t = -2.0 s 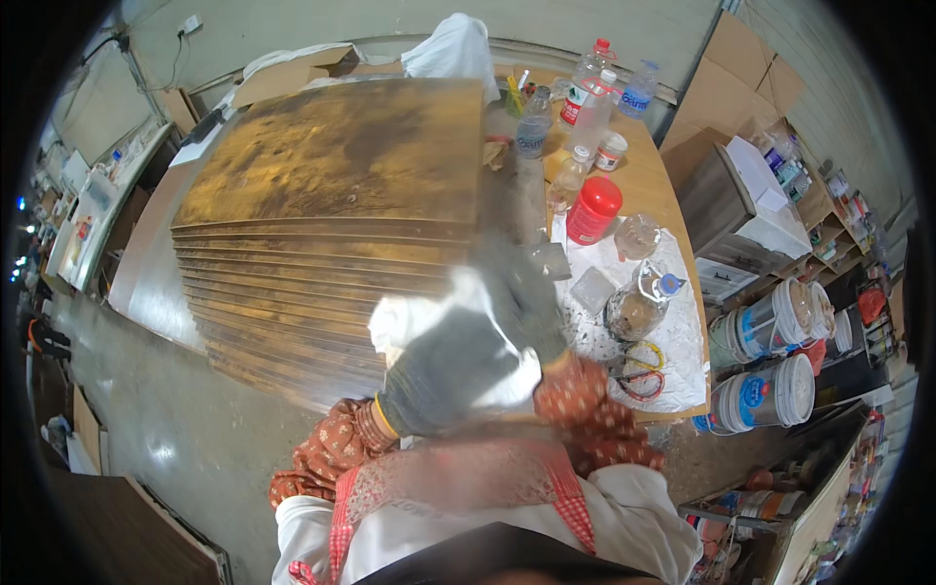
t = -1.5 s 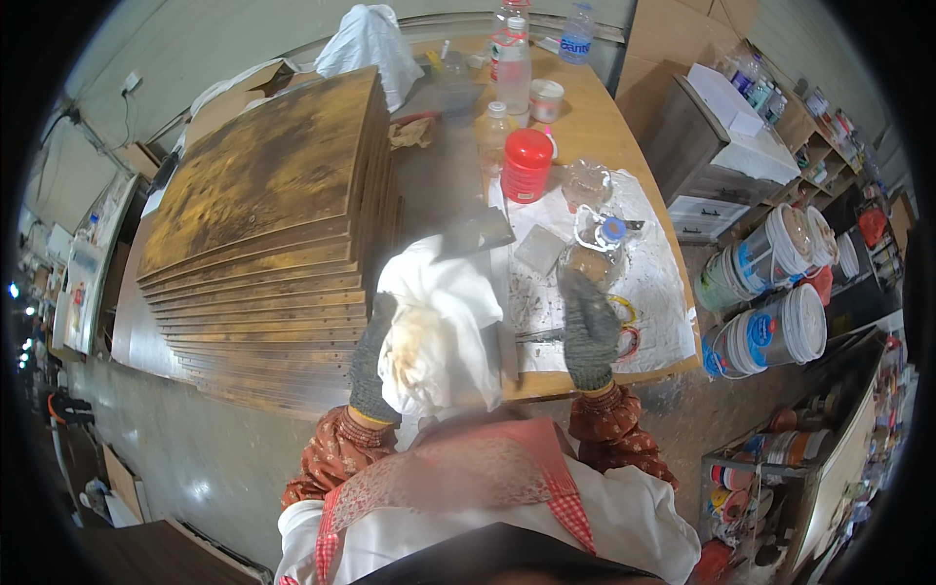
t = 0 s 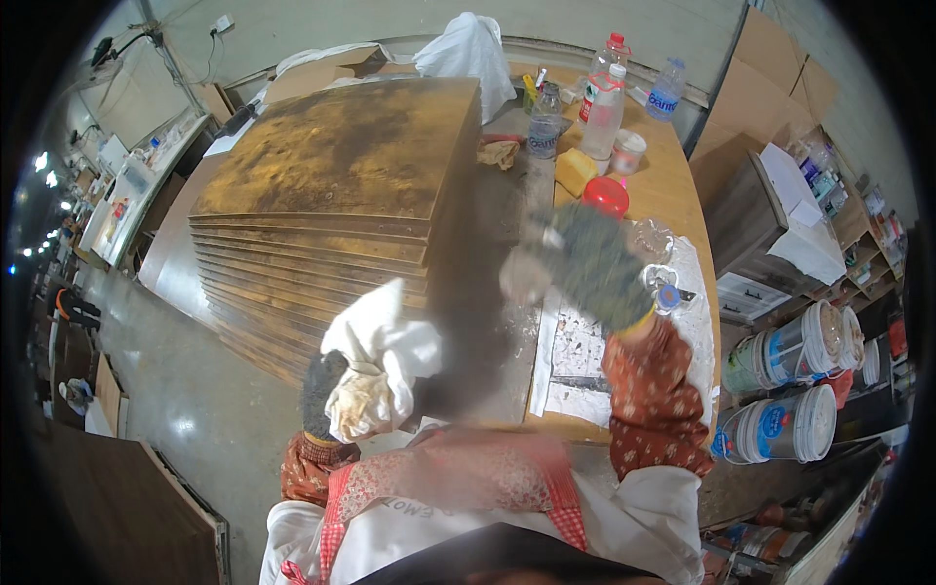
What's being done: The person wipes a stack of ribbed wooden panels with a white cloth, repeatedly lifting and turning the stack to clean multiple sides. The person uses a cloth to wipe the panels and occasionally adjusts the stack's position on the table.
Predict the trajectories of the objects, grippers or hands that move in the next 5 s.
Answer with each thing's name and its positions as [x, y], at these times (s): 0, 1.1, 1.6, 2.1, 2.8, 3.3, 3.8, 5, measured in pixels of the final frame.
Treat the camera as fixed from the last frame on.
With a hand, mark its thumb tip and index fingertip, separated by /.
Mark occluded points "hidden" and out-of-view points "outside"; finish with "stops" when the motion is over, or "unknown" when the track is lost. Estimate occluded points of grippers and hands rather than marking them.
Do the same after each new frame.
white cloth rag: [374, 363] [277, 334] [235, 235] [266, 187] stops
small clear plastic bottle with white cap: [529, 268] [512, 344] stops
gray sanding block: [594, 295] [594, 295] [588, 278] [583, 261] [475, 241] [482, 244] [491, 218] hidden
left hand: [384, 378]/[371, 350] [270, 361]/[254, 338] [230, 249]/[219, 230] [300, 159]/[287, 137] stops
right hand: [532, 250]/[530, 216] [562, 326]/[581, 289] [571, 282]/[605, 273] [577, 283]/[597, 234] [494, 254]/[454, 201] [492, 269]/[457, 198] [478, 268]/[488, 170] [447, 254]/[418, 230]

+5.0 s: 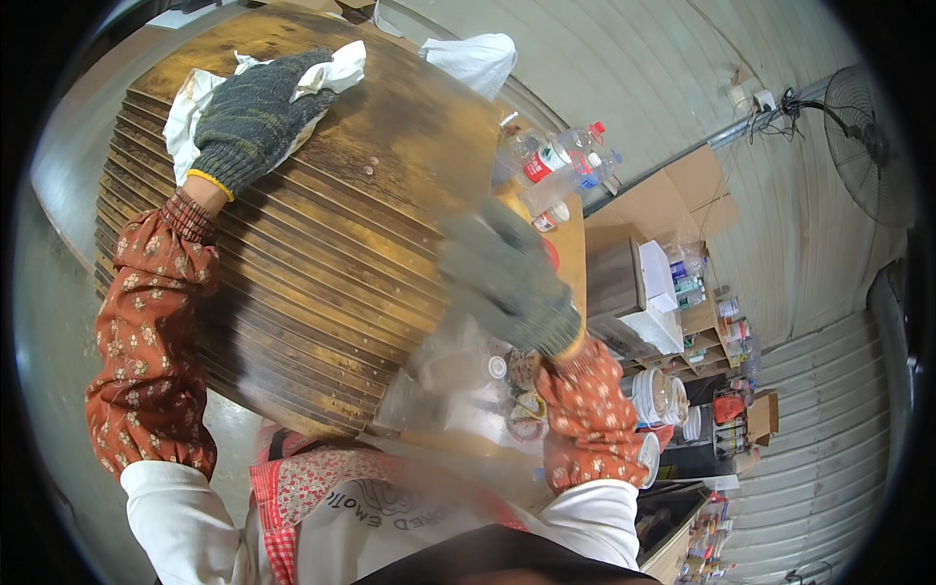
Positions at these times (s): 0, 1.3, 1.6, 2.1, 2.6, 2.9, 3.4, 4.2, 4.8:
white cloth rag: [260, 105] [444, 376] [439, 375] [444, 391] [456, 382] [443, 351] [265, 90] [420, 192] [385, 166]
small clear plastic bottle with white cap: [468, 369] hidden [507, 380] [492, 408] [483, 403] [481, 351] [444, 340] [454, 346] [454, 346]
left hand: [322, 95]/[321, 55] [448, 416]/[467, 374] [422, 374]/[434, 344] [432, 354]/[456, 365] [479, 399]/[468, 343] [441, 341]/[443, 312] [251, 164]/[246, 104] [405, 269]/[445, 221] [364, 241]/[420, 199]
right hand: [462, 283]/[445, 251] [420, 382]/[442, 350] [464, 418]/[494, 366] [493, 446]/[502, 388] [491, 435]/[493, 381] [449, 382]/[465, 330] [441, 354]/[468, 311] [413, 146]/[412, 130] [414, 136]/[421, 121]

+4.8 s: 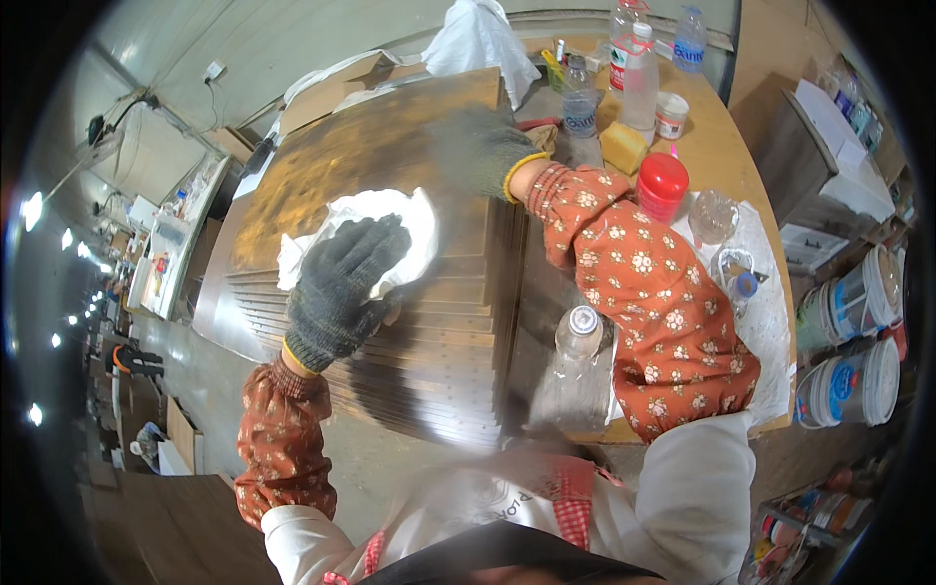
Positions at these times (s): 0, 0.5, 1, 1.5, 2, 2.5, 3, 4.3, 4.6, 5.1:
white cloth rag: [373, 227] [364, 235] [373, 236] [435, 259] [470, 305] [532, 302] [688, 369] [638, 418] [678, 396] [661, 397]
small clear plastic bottle with white cap: [578, 336] [578, 336] [578, 336] [578, 336] [578, 336] [578, 336] [578, 336] [578, 336] [578, 336] [593, 354]
left hand: [407, 287]/[421, 229] [395, 299]/[402, 257] [386, 306]/[409, 261] [469, 325]/[486, 290] [503, 370]/[512, 321] [488, 327]/[513, 285] [620, 418]/[611, 339] [624, 444]/[640, 407] [584, 390]/[549, 346] [610, 375]/[581, 326]
right hand: [440, 153]/[442, 134] [439, 155]/[437, 142] [440, 165]/[433, 152] [451, 161]/[442, 137] [452, 145]/[453, 141] [585, 311]/[569, 242] [672, 407]/[681, 351] [640, 433]/[646, 389] [659, 413]/[689, 368] [655, 404]/[674, 361]

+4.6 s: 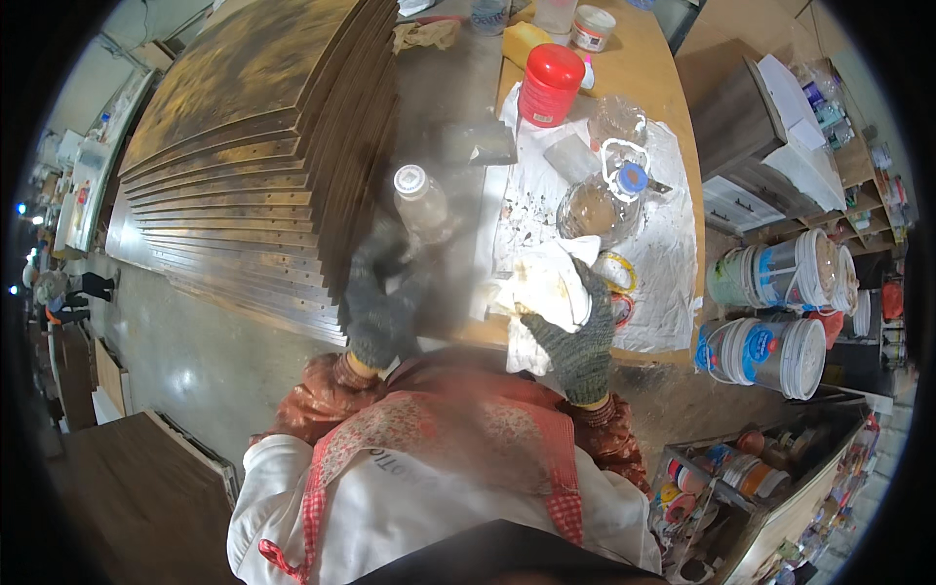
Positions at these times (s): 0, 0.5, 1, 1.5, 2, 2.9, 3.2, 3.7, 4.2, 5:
white cloth rag: [544, 295] [529, 297] [515, 301] [506, 304] [546, 199] [277, 83] [262, 93] [237, 94] [304, 96] [394, 64]
small clear plastic bottle with white cap: [420, 202] [447, 237] [456, 266] [451, 250] [435, 160] [331, 177] hidden hidden hidden hidden
left hand: [434, 275]/[397, 224] [472, 266]/[440, 209] [438, 268]/[452, 230] [458, 266]/[470, 230] [476, 153]/[482, 143] [260, 52]/[259, 26] [269, 69]/[279, 40] [271, 72]/[281, 33] [266, 72]/[284, 44] [278, 83]/[300, 47]
right hand: [520, 312]/[560, 265] [521, 303]/[547, 260] [520, 310]/[531, 244] [518, 316]/[537, 242] [552, 235]/[601, 181] [307, 150]/[287, 109] [290, 126]/[277, 119] [255, 142]/[248, 121] [300, 160]/[290, 132] [382, 128]/[380, 98]

